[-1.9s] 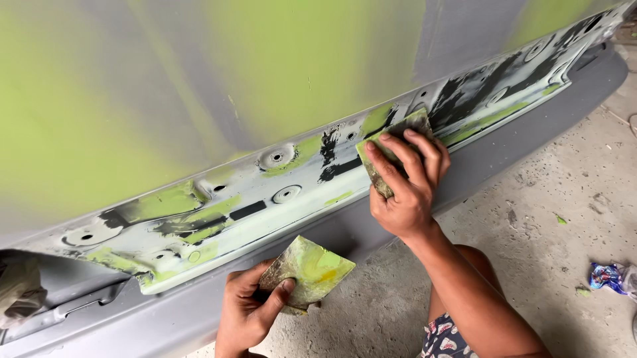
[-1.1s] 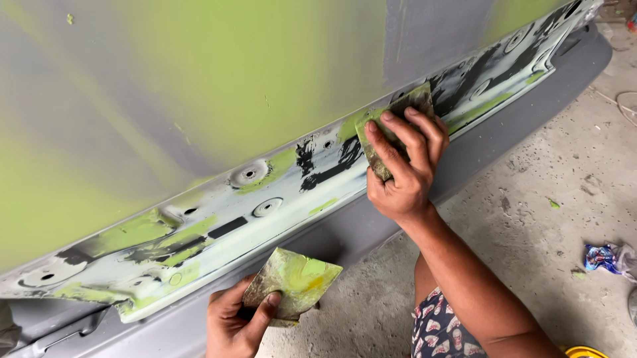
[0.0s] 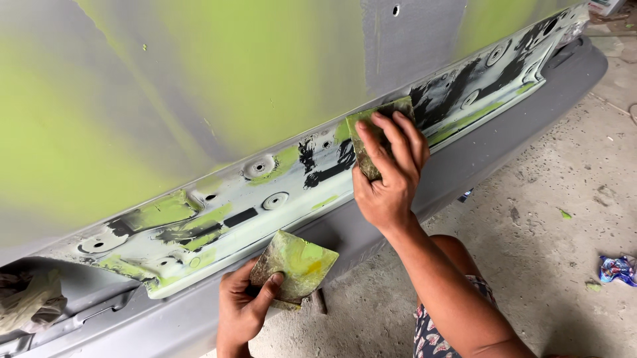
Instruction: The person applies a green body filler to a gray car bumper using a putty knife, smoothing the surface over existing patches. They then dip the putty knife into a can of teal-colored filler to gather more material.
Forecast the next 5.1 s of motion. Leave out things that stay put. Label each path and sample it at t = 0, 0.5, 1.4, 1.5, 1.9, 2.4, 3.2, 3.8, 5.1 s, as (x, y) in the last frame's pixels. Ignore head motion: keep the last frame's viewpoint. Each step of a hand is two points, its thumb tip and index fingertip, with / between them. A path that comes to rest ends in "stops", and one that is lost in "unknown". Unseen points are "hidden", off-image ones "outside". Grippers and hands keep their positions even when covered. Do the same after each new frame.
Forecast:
metal putty spreader with yellow stain: (294, 267) (296, 266) (296, 266) (296, 266) (295, 268) (296, 267) (351, 308) (380, 285) (268, 277)
metal putty spreader with dark patch: (382, 135) (369, 138) (370, 135) (368, 135) (371, 161) (368, 151) (393, 245) (436, 249) (342, 157)
left hand: (280, 275)/(274, 286) (284, 274)/(285, 276) (281, 273)/(280, 280) (282, 273)/(282, 276) (281, 275)/(275, 288) (282, 275)/(274, 290) (324, 321)/(322, 320) (359, 296)/(362, 292) (252, 291)/(258, 283)
right hand: (365, 157)/(361, 125) (359, 154)/(342, 132) (361, 152)/(344, 129) (359, 152)/(343, 131) (361, 183)/(347, 156) (359, 169)/(342, 146) (398, 272)/(380, 253) (407, 274)/(442, 265) (329, 186)/(309, 151)

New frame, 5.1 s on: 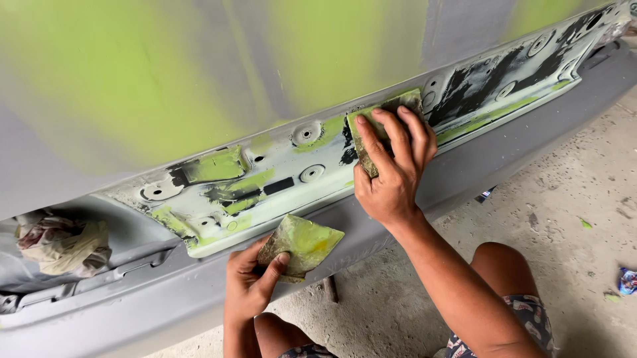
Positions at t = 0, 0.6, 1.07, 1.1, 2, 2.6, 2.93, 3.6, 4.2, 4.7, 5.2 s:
metal putty spreader with yellow stain: (301, 246) (296, 245) (298, 247) (298, 247) (298, 246) (298, 245) (297, 247) (357, 295) (358, 280) (366, 290) (296, 240)
metal putty spreader with dark patch: (387, 129) (371, 121) (368, 134) (367, 134) (381, 133) (369, 145) (371, 159) (407, 252) (416, 277) (409, 257) (384, 152)
left hand: (285, 257)/(290, 251) (283, 256)/(287, 240) (285, 257)/(286, 242) (285, 258)/(284, 241) (281, 256)/(287, 245) (283, 255)/(286, 241) (283, 258)/(286, 262) (337, 301)/(341, 288) (341, 292)/(340, 274) (359, 308)/(347, 280) (283, 254)/(281, 248)
right hand: (370, 158)/(357, 120) (360, 142)/(342, 117) (358, 154)/(341, 131) (357, 155)/(341, 132) (365, 158)/(356, 124) (359, 162)/(341, 140) (360, 177)/(344, 154) (416, 270)/(390, 262) (411, 308)/(414, 291) (406, 284)/(386, 263) (371, 177)/(353, 155)

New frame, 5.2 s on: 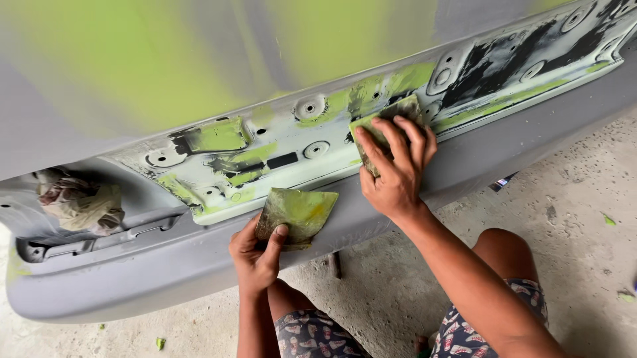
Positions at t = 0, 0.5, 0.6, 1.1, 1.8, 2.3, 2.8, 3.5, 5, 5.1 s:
metal putty spreader with yellow stain: (297, 216) (298, 217) (297, 218) (295, 215) (295, 216) (295, 212) (293, 215) (294, 213) (296, 228) (280, 221)
metal putty spreader with dark patch: (388, 131) (379, 135) (379, 140) (383, 104) (376, 141) (376, 110) (372, 141) (373, 140) (402, 157) (377, 135)
left hand: (283, 228)/(281, 222) (282, 228)/(284, 225) (283, 228)/(285, 224) (281, 226)/(282, 225) (280, 226)/(284, 227) (282, 222)/(284, 222) (278, 225)/(280, 215) (281, 225)/(286, 220) (278, 242)/(281, 237) (264, 234)/(262, 245)
right hand: (374, 157)/(356, 133) (365, 150)/(348, 132) (365, 156)/(349, 137) (369, 131)/(351, 97) (362, 161)/(350, 134) (364, 128)/(345, 102) (358, 163)/(345, 133) (355, 153)/(342, 132) (364, 178)/(361, 161) (341, 155)/(335, 139)

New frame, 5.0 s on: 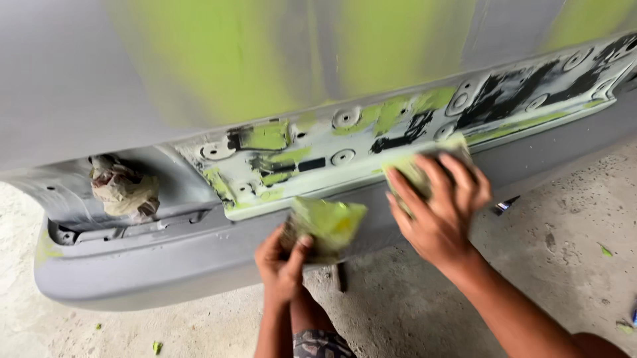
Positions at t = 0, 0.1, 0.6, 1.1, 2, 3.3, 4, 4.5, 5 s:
metal putty spreader with yellow stain: (324, 229) (309, 222) (311, 223) (312, 223) (351, 258) (435, 305) (403, 356) (394, 297) (453, 303)
metal putty spreader with dark patch: (428, 169) (406, 148) (395, 128) (387, 132) (413, 216) (451, 286) (439, 279) (494, 256) (486, 277)
left hand: (308, 240)/(309, 237) (295, 232)/(291, 244) (296, 236)/(296, 228) (297, 236)/(297, 228) (334, 266)/(336, 259) (438, 323)/(426, 287) (405, 311)/(415, 333) (377, 299)/(372, 283) (436, 298)/(434, 309)
right hand: (390, 187)/(391, 170) (370, 165)/(370, 149) (358, 154)/(357, 135) (352, 157)/(351, 137) (382, 237)/(413, 239) (451, 266)/(446, 263) (444, 268)/(432, 251) (517, 257)/(513, 234) (486, 285)/(482, 284)

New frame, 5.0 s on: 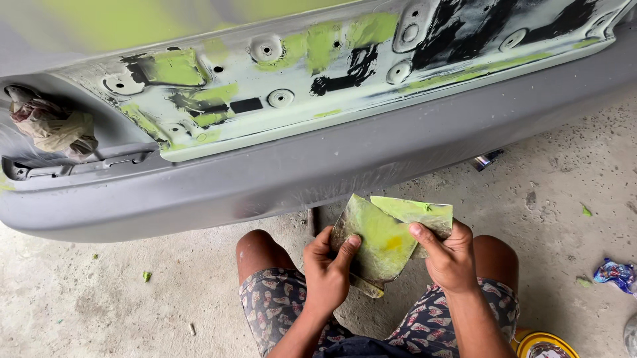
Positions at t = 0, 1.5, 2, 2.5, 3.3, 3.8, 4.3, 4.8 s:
metal putty spreader with yellow stain: (373, 241) (401, 258) (376, 250) (366, 251) (361, 240) (364, 235) (360, 229) (370, 242)
metal putty spreader with dark patch: (416, 219) hidden (422, 238) (420, 242) (408, 234) (443, 206) (405, 249) (406, 234)
left hand: (358, 236)/(355, 246) (390, 264)/(388, 262) (363, 257)/(366, 250) (344, 247)/(352, 236) (340, 238)/(341, 226) (348, 240)/(353, 235) (343, 234)/(344, 220) (364, 246)/(370, 244)

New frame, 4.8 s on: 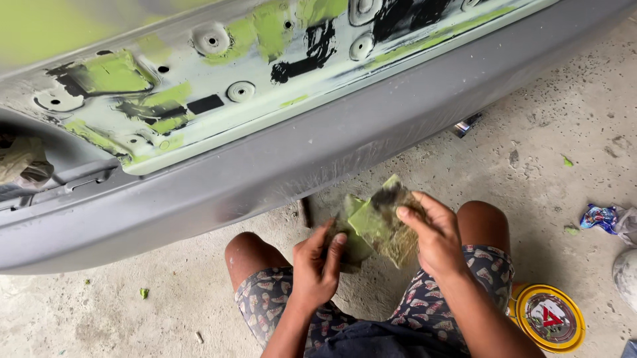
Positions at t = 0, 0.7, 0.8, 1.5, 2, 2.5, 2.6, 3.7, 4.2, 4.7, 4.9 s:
metal putty spreader with yellow stain: (350, 235) (347, 227) (354, 230) (358, 232) (373, 254) (360, 230) (360, 232) (355, 273) (357, 237) (414, 279) (383, 253)
metal putty spreader with dark patch: (388, 220) (413, 207) (417, 213) (407, 219) (419, 216) (419, 222) (399, 214) (389, 229) (396, 212) (400, 222) (425, 216)
left hand: (345, 241)/(351, 237) (324, 228)/(327, 214) (329, 229)/(333, 219) (352, 244)/(355, 228) (346, 243)/(354, 227) (332, 230)/(336, 214) (330, 231)/(334, 217) (376, 261)/(372, 266) (334, 239)/(334, 226) (394, 274)/(401, 264) (365, 254)/(367, 253)
right hand: (399, 215)/(394, 204) (431, 212)/(425, 205) (437, 217)/(430, 209) (418, 208)/(418, 185) (433, 200)/(422, 187) (433, 222)/(422, 216) (431, 221)/(409, 220) (396, 205)/(385, 194) (429, 215)/(406, 213) (432, 229)/(376, 227) (434, 232)/(436, 231)

